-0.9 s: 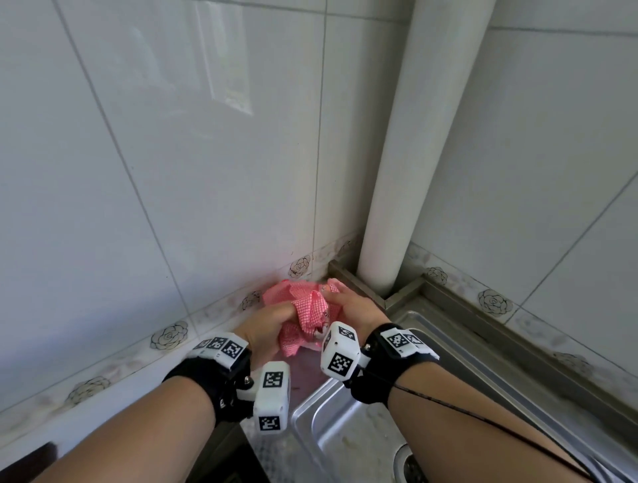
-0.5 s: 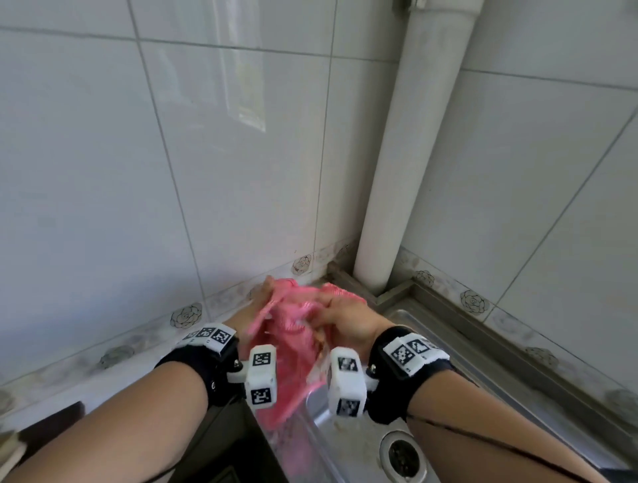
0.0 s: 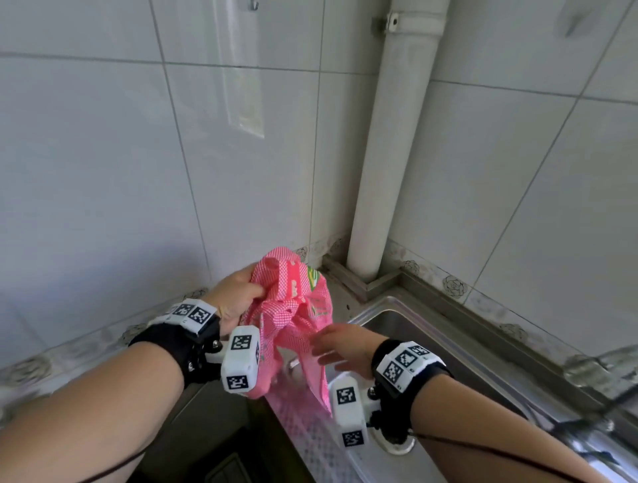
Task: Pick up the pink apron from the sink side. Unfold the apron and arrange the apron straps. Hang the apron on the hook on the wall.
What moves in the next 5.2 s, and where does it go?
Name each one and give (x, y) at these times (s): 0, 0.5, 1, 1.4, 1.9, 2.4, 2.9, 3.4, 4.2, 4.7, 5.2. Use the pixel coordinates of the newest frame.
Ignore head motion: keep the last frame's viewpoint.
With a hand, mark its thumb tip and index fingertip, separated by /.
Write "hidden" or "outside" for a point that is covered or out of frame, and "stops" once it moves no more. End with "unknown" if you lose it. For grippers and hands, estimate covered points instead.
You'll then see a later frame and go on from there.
pink checkered apron: (287, 314) (284, 264) (261, 272) (247, 298) (268, 315) (296, 429) outside outside (219, 398) (206, 263) (224, 192)
left hand: (271, 297)/(288, 273) (245, 214)/(259, 185) (196, 225)/(219, 217) (164, 241)/(174, 233) (143, 223)/(144, 217) (117, 158)/(132, 146) (130, 79)/(182, 72) (205, 136)/(216, 145) (203, 71)/(199, 82) outside outside
right hand: (316, 346)/(307, 347) (330, 289)/(342, 278) (356, 145)/(353, 149) (372, 119)/(367, 122) (408, 125)/(399, 126) (299, 213)/(301, 194) (180, 268)/(185, 245) (215, 167)/(203, 173) (257, 153)/(258, 151) (260, 30)/(239, 5) (266, 22)/(267, 5)

